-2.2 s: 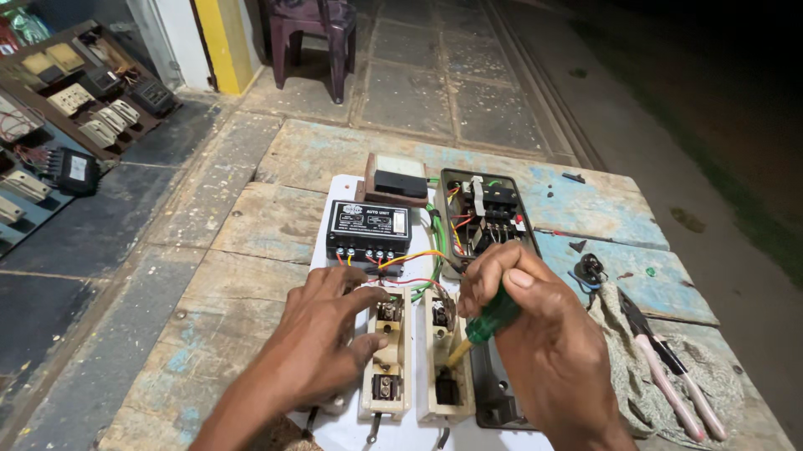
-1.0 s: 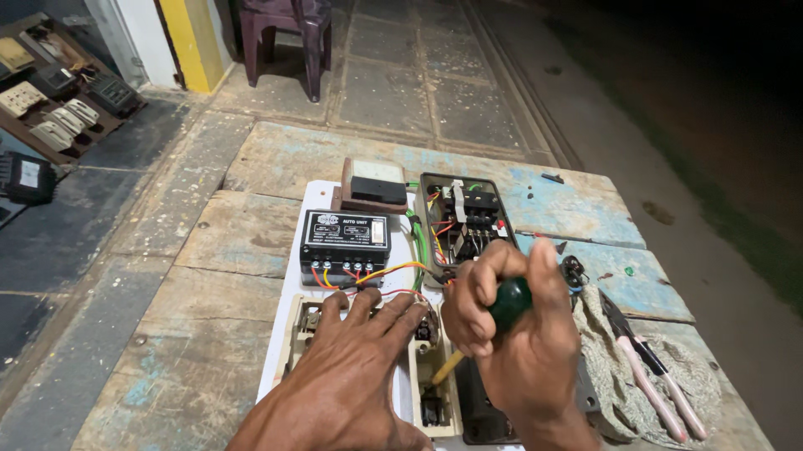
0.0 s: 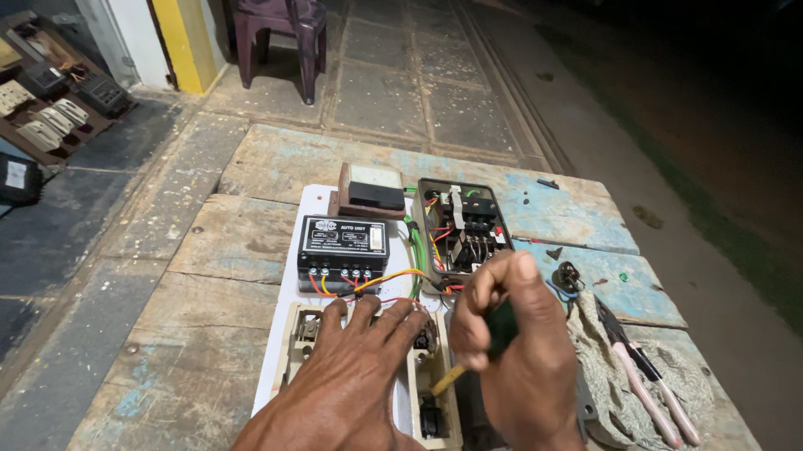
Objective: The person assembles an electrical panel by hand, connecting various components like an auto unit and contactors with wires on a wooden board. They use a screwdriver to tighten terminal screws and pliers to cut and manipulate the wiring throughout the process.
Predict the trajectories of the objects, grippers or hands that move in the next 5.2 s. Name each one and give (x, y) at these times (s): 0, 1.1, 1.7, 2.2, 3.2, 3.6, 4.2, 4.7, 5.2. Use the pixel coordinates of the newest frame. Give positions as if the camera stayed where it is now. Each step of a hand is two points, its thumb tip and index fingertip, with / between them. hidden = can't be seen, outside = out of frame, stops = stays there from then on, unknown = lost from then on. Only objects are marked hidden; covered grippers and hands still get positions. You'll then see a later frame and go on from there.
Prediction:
green-handled screwdriver with yellow shaft: (483, 343) (483, 340) (495, 338) (512, 304) (483, 304) (473, 299) (486, 291) (479, 298) (480, 306)
left hand: outside/(415, 311) (393, 438)/(411, 316) (387, 421)/(414, 316) (401, 444)/(415, 311) (395, 441)/(416, 313) (392, 438)/(419, 323) (394, 438)/(421, 334) (390, 424)/(418, 325) (383, 419)/(416, 311)
right hand: (534, 261)/(485, 307) (511, 270)/(487, 323) (548, 268)/(516, 321) (569, 240)/(528, 286) (524, 240)/(495, 267) (518, 225)/(494, 254) (520, 224)/(489, 275) (500, 230)/(478, 249) (475, 301)/(494, 265)

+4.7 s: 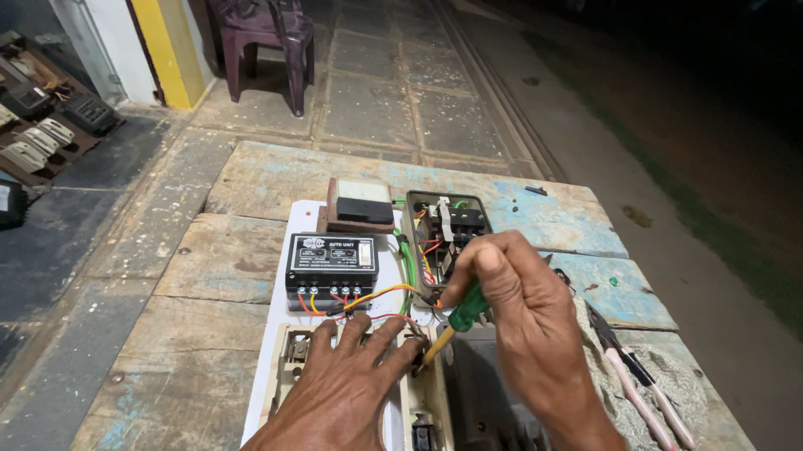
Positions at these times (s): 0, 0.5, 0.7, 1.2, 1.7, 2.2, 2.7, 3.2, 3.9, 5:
green-handled screwdriver with yellow shaft: (462, 318) (465, 326) (468, 327) (466, 327) (466, 325) (464, 329) (470, 326) (464, 330) (463, 338) (472, 330)
left hand: (381, 445)/(407, 341) (374, 440)/(404, 327) stops
right hand: (480, 249)/(461, 267) (459, 321)/(477, 283) (467, 324)/(498, 289) (459, 327)/(480, 291) (458, 334)/(484, 289) (464, 340)/(474, 307) (472, 337)/(495, 304) (462, 326)/(487, 295) (457, 329)/(490, 303) (509, 232)/(490, 293)

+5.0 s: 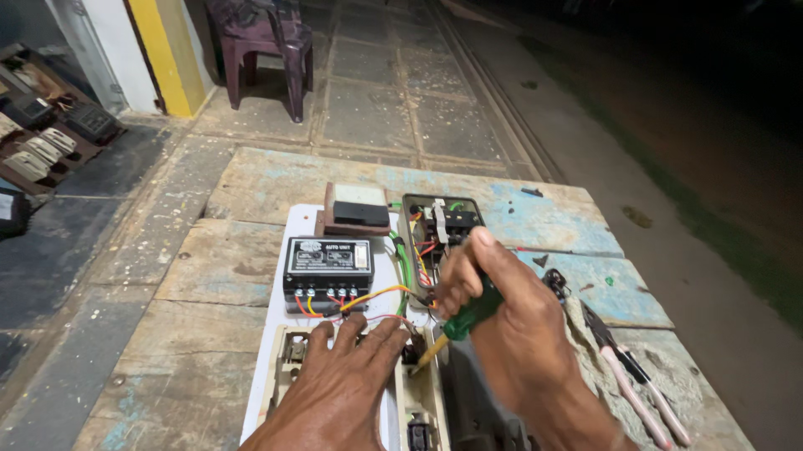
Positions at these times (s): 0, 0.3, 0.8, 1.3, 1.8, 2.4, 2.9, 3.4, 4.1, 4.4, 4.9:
green-handled screwdriver with yellow shaft: (457, 328) (453, 327) (449, 338) (458, 334) (454, 345) (476, 349) (450, 349) (465, 364) (560, 293) (604, 325) (500, 385)
cream porcelain fuse base: (419, 392) (419, 392) (419, 392) (419, 392) (419, 392) (419, 392) (419, 392) (419, 392) (403, 380) (392, 376) (395, 398)
left hand: (382, 447)/(397, 326) (384, 448)/(398, 323) (382, 441)/(394, 327) (372, 417)/(387, 341) (369, 412)/(392, 344) (373, 412)/(396, 344) (364, 402)/(392, 353) (373, 417)/(396, 347) (399, 448)/(385, 338) (366, 393)/(370, 311) (359, 391)/(374, 322)
right hand: (490, 232)/(474, 291) (495, 245)/(454, 302) (480, 258)/(457, 314) (487, 254)/(455, 321) (485, 275)/(450, 322) (507, 281)/(470, 338) (496, 285)/(452, 333) (487, 293)/(452, 353) (742, 192)/(662, 266) (735, 223)/(681, 274) (566, 332)/(547, 360)

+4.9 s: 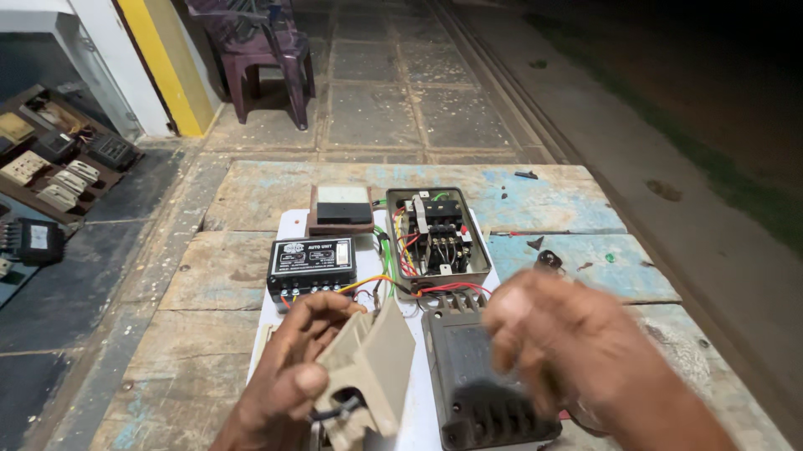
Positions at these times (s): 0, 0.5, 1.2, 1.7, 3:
green-handled screwdriver with yellow shaft: (468, 357) (402, 406) (472, 425) hidden (537, 351)
cream porcelain fuse base: (366, 373) (375, 355) (402, 371) (446, 380) (487, 338)
left hand: (319, 366)/(351, 304) (313, 340)/(355, 300) (374, 393)/(368, 305) (436, 420)/(416, 344) (447, 339)/(484, 316)
right hand: (521, 298)/(509, 328) (425, 380)/(409, 396) (441, 405)/(426, 387) (476, 405)/(440, 375) (492, 358)/(471, 299)

